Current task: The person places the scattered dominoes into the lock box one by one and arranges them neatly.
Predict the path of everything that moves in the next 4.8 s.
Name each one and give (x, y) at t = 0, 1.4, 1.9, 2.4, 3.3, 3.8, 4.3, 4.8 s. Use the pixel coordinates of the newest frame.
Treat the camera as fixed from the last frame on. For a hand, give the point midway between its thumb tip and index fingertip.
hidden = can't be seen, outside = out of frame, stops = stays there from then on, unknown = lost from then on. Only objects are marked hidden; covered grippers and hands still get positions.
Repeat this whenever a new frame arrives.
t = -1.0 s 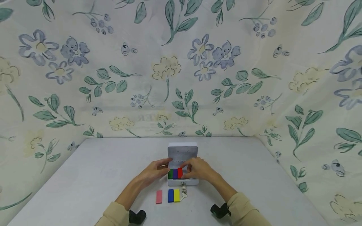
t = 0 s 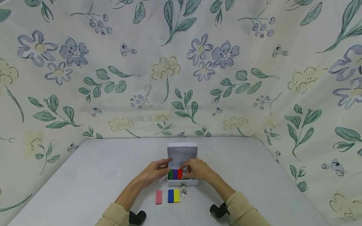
right hand: (178, 174) (177, 174) (179, 173) (180, 177) (178, 188) (174, 194) (174, 197) (173, 198)

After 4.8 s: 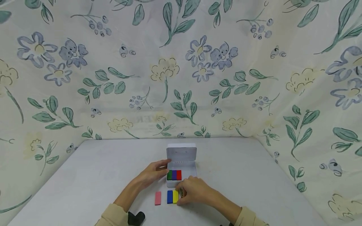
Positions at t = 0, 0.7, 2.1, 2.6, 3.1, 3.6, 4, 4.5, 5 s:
yellow domino: (175, 196) (176, 197) (176, 198) (177, 197) (180, 188) (186, 175) (188, 171) stops
right hand: (172, 199) (172, 199) (172, 200) (174, 199) (178, 190) (183, 177) (185, 174) stops

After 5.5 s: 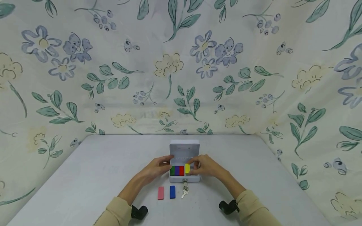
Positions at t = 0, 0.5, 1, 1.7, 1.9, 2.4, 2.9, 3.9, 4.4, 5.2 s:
right hand: (185, 170) (184, 171) (184, 171) (183, 171) (183, 172) (183, 172) (184, 168) (182, 176) (177, 182) (171, 190)

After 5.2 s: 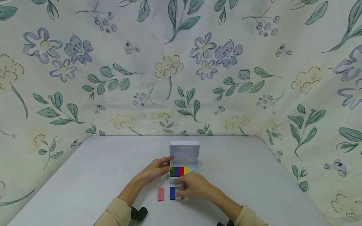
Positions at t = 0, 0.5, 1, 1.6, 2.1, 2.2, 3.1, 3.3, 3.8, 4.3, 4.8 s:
blue domino: (173, 193) (173, 193) (173, 193) (173, 194) (173, 194) (173, 193) (176, 189) (177, 188) (182, 183) (186, 177) (191, 172)
right hand: (171, 191) (170, 195) (170, 195) (169, 195) (169, 195) (169, 195) (172, 191) (174, 189) (179, 184) (184, 179) (188, 174)

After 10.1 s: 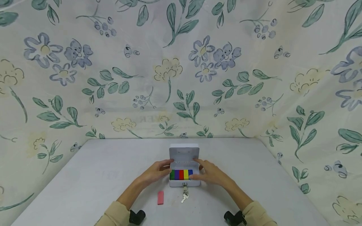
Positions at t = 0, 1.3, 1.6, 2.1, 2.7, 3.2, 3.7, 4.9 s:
pink domino: (161, 197) (161, 197) (161, 197) (161, 197) (161, 197) (161, 197) (161, 195) (165, 182)
left hand: (169, 166) (163, 184) (159, 189) (157, 196) (156, 199) (156, 199) (157, 197) (162, 183)

